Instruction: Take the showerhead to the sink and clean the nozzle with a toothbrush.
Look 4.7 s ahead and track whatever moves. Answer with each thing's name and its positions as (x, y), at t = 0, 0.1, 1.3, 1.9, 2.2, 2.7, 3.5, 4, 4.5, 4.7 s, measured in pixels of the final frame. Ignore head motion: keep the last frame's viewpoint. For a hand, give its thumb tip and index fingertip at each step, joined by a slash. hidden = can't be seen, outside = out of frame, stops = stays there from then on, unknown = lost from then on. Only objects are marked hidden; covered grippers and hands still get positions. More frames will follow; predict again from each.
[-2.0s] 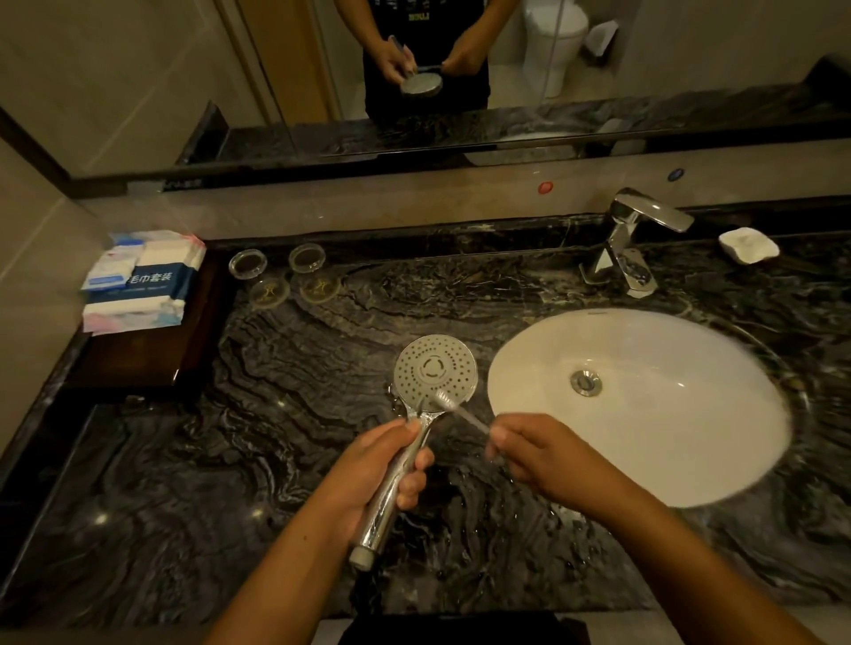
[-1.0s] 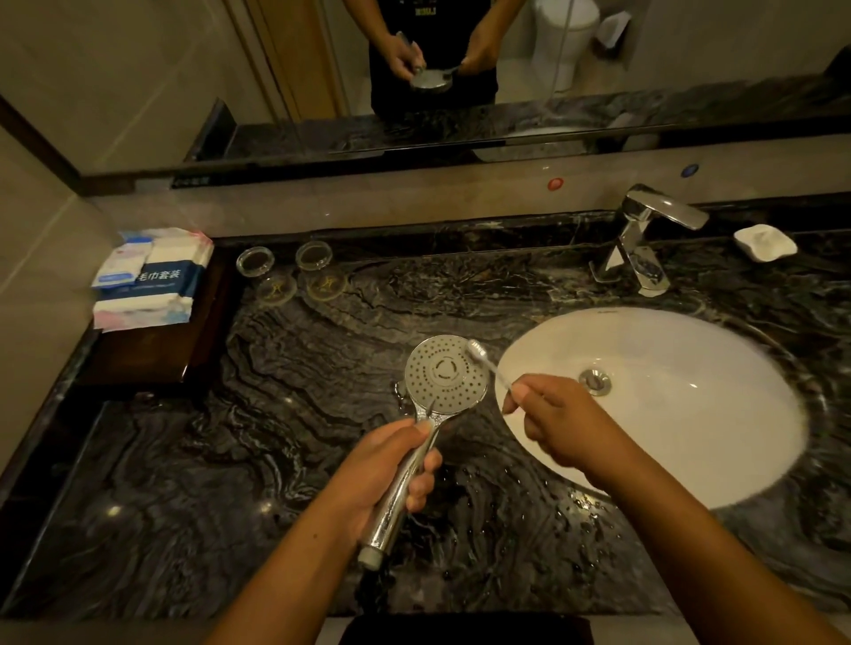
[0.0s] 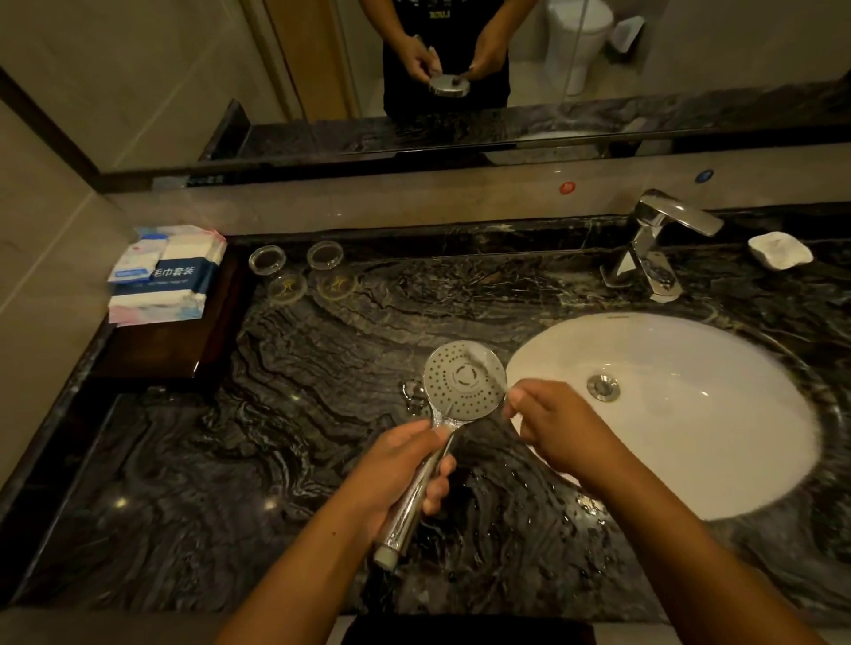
chrome handheld showerhead: (448, 419) (444, 423) (446, 430) (437, 435) (438, 433) (443, 420) (443, 420) (430, 420) (373, 435) (340, 445)
slim toothbrush: (507, 395) (489, 420) (504, 390) (465, 440) (477, 422) (483, 429) (506, 419) (522, 415) (474, 397) (458, 410)
left hand: (452, 431)/(453, 440) (446, 435)/(450, 443) (449, 445)/(451, 454) (443, 454)/(446, 464) (442, 451)/(448, 459) (447, 433)/(451, 441) (445, 434)/(446, 441) (433, 433)/(440, 435) (377, 447)/(386, 453) (343, 459)/(348, 464)
right hand: (513, 390)/(503, 421) (501, 410)/(496, 444) (504, 394)/(499, 425) (475, 427)/(474, 463) (485, 414)/(482, 449) (496, 418)/(493, 454) (516, 415)/(512, 453) (530, 413)/(526, 449) (479, 395)/(463, 419) (463, 412)/(449, 428)

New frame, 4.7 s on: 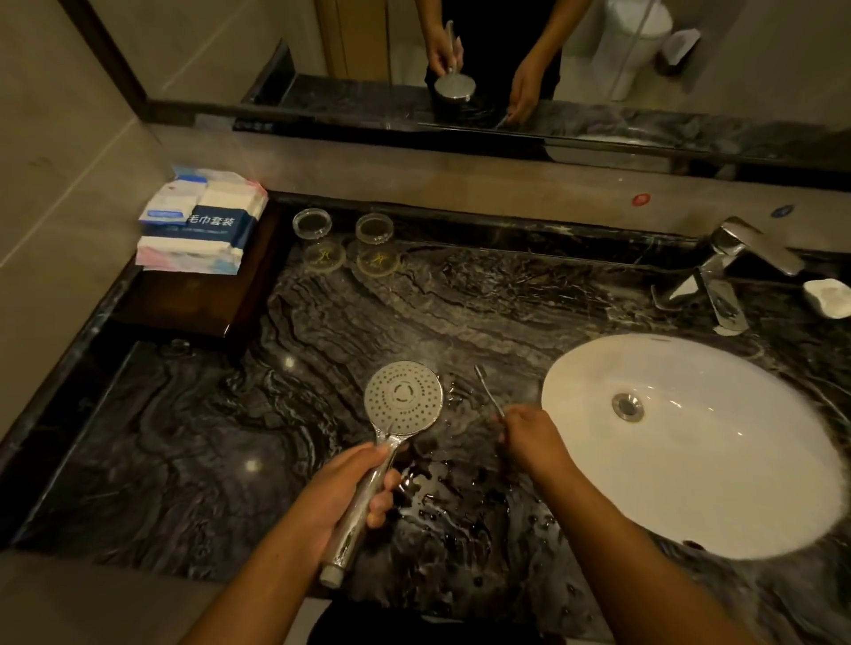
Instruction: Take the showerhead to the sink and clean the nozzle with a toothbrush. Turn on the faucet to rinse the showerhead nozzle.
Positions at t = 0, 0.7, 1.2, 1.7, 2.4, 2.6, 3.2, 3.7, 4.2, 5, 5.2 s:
chrome handheld showerhead: (391, 436) (348, 431) (370, 432) (419, 416) (638, 428) (745, 442) (735, 438) (715, 421) (702, 400) (675, 394) (671, 383)
slim toothbrush: (501, 414) (457, 438) (457, 438) (457, 438) (457, 438) (457, 438) (457, 438) (457, 438) (457, 438) hidden hidden
chrome faucet lever: (759, 246) (759, 246) (759, 246) (759, 246) (759, 246) (759, 246) (763, 243) (708, 233) (730, 205) (724, 234) (724, 234)
left hand: (394, 452)/(396, 457) (349, 444)/(358, 449) (368, 444)/(375, 450) (407, 438)/(425, 428) (655, 470)/(644, 436) (770, 483)/(751, 444) (751, 470)/(734, 442) (733, 448)/(722, 430) (715, 424)/(705, 404) (680, 412)/(674, 389) (671, 403)/(672, 382)
right hand: (506, 416)/(493, 432) (464, 427)/(462, 436) (456, 394)/(448, 411) (437, 390)/(448, 366) (648, 399)/(634, 373) (751, 410)/(730, 383) (831, 245)/(841, 211) (733, 249)/(726, 216) (758, 218)/(757, 179) (685, 370)/(675, 360) (683, 368)/(684, 351)

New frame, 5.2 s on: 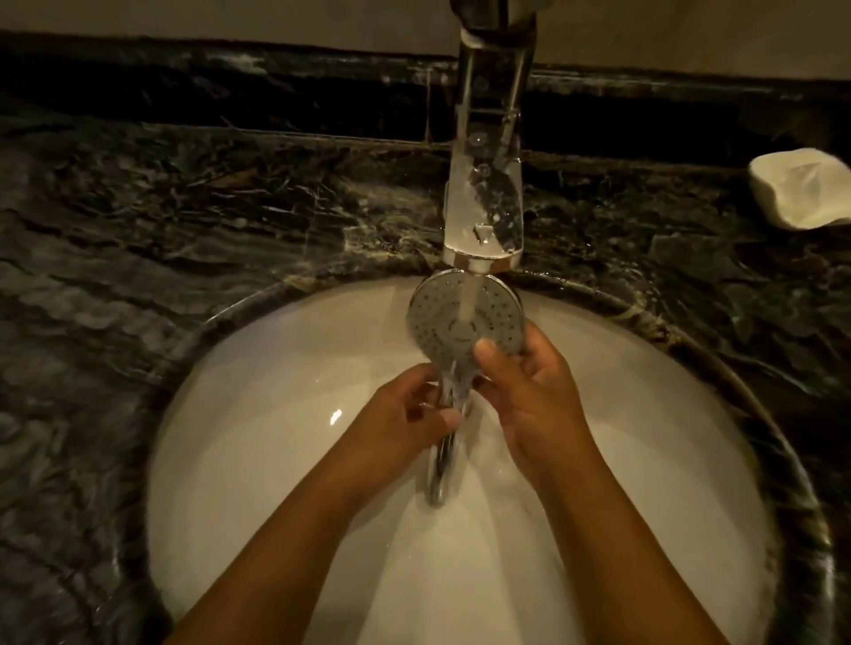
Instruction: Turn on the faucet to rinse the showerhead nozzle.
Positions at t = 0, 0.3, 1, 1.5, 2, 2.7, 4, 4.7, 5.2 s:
chrome handheld showerhead: (457, 372) (463, 354) (459, 370) (463, 397) (470, 408) (453, 398) (457, 392) (446, 388) (459, 396)
left hand: (461, 408)/(468, 367) (465, 413)/(471, 386) (467, 408)/(464, 364) (478, 409)/(490, 400) (486, 425)/(481, 386) (464, 408)/(468, 384) (472, 400)/(467, 366) (454, 386)/(471, 383) (478, 388)/(478, 371)
right hand: (476, 342)/(484, 308) (477, 333)/(488, 290) (487, 334)/(488, 295) (478, 341)/(476, 314) (485, 340)/(469, 315) (464, 340)/(470, 300) (478, 355)/(477, 304) (465, 327)/(477, 308) (478, 350)/(474, 315)

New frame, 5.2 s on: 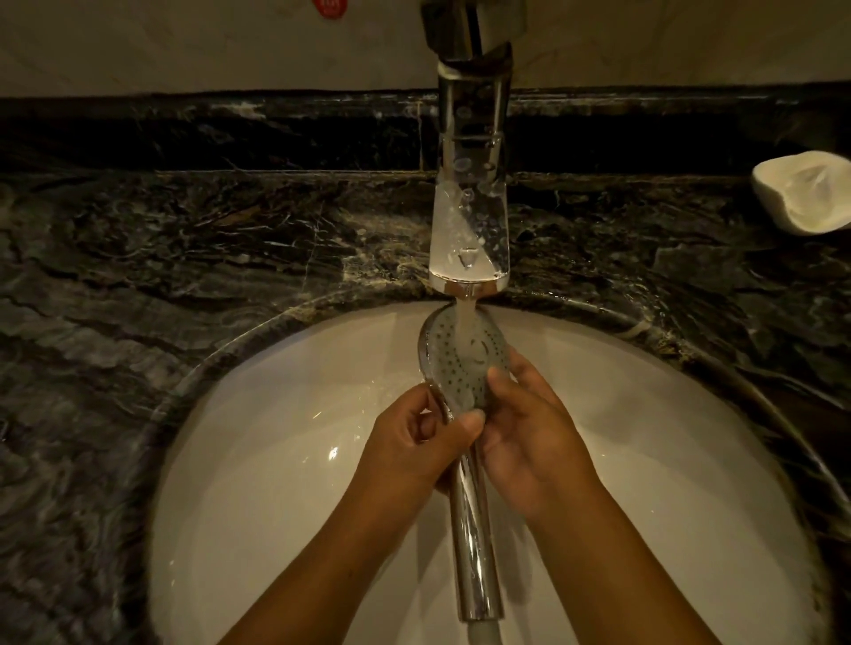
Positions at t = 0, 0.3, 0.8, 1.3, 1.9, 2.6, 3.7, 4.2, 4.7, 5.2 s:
chrome handheld showerhead: (464, 423) (465, 417) (462, 423) (465, 441) (473, 482) (466, 491) (397, 502) (400, 506) hidden hidden
chrome faucet lever: (476, 16) (476, 16) (476, 16) (476, 16) (476, 16) (476, 16) (528, 16) outside stops
left hand: (481, 414)/(481, 396) (472, 415)/(478, 394) (472, 440)/(471, 406) (481, 475)/(477, 434) (491, 535)/(491, 475) (504, 555)/(483, 450) (431, 588)/(434, 480) (451, 632)/(457, 466) unknown
right hand: (482, 374)/(477, 338) (480, 373)/(497, 319) (471, 376)/(488, 331) (475, 378)/(489, 340) (502, 405)/(501, 355) (513, 367)/(500, 321) (590, 63)/(558, 109) (593, 81)/(511, 209) unknown

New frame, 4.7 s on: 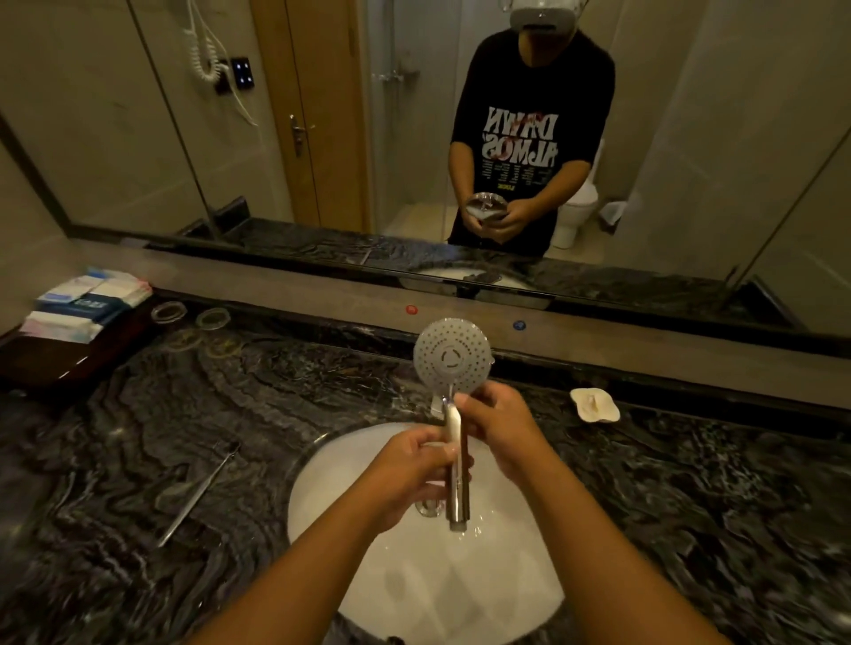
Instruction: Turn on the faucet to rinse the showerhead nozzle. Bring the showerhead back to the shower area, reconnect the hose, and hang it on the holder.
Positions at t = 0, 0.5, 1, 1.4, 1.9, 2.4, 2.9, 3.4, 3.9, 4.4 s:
chrome handheld showerhead: (452, 402) (466, 327) (490, 304) (485, 309) (471, 313) (89, 379) hidden hidden hidden hidden
left hand: (456, 448)/(462, 441) (458, 427)/(467, 399) (484, 408)/(493, 370) (479, 413)/(489, 379) (462, 412)/(471, 385) (152, 511)/(161, 485) unknown
right hand: (455, 397)/(450, 387) (463, 359)/(458, 334) (482, 340)/(481, 307) (479, 344)/(480, 309) (462, 347)/(464, 309) (94, 434)/(55, 394) unknown

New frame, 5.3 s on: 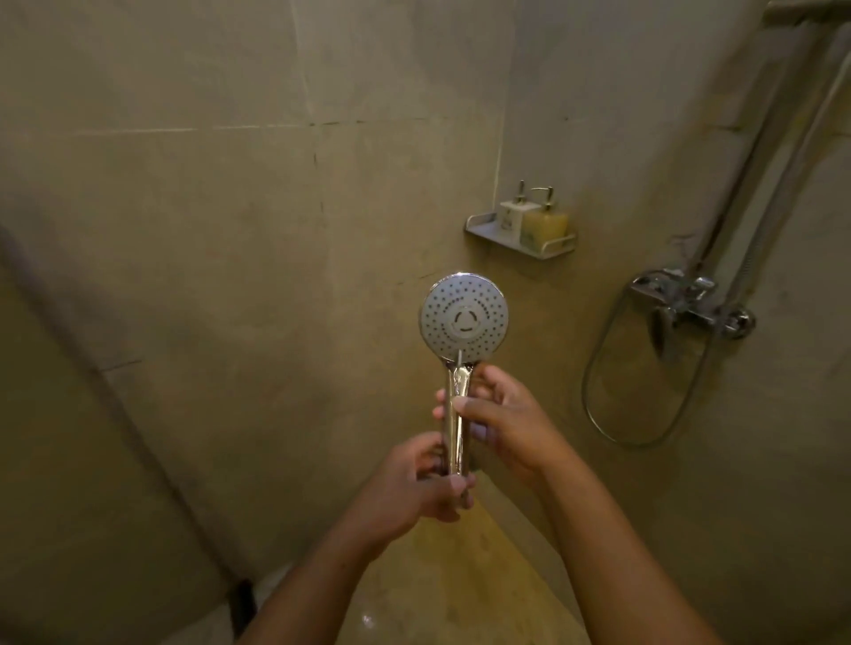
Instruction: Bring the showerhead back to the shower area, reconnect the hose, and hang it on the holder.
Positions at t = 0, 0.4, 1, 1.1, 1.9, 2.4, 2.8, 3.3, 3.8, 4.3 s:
chrome handheld showerhead: (460, 367) (586, 281) (757, 211) (757, 204) (818, 190) (808, 230) (790, 301) outside outside outside
metal shower hose: (672, 428) (672, 428) (672, 428) (672, 428) (672, 428) (672, 428) (672, 428) (672, 428) (745, 292) (776, 268)
left hand: (468, 486)/(468, 455) (581, 365)/(582, 346) (701, 301)/(718, 288) (699, 291)/(718, 280) (769, 284)/(787, 270) (741, 312)/(757, 302) (721, 370)/(736, 360) (816, 171)/(828, 173) outside outside
right hand: (454, 406)/(452, 378) (570, 311)/(567, 300) (714, 238)/(716, 239) (716, 230)/(717, 228) (774, 218)/(788, 205) (759, 250)/(774, 241) (743, 315)/(756, 306) (848, 167)/outside outside outside

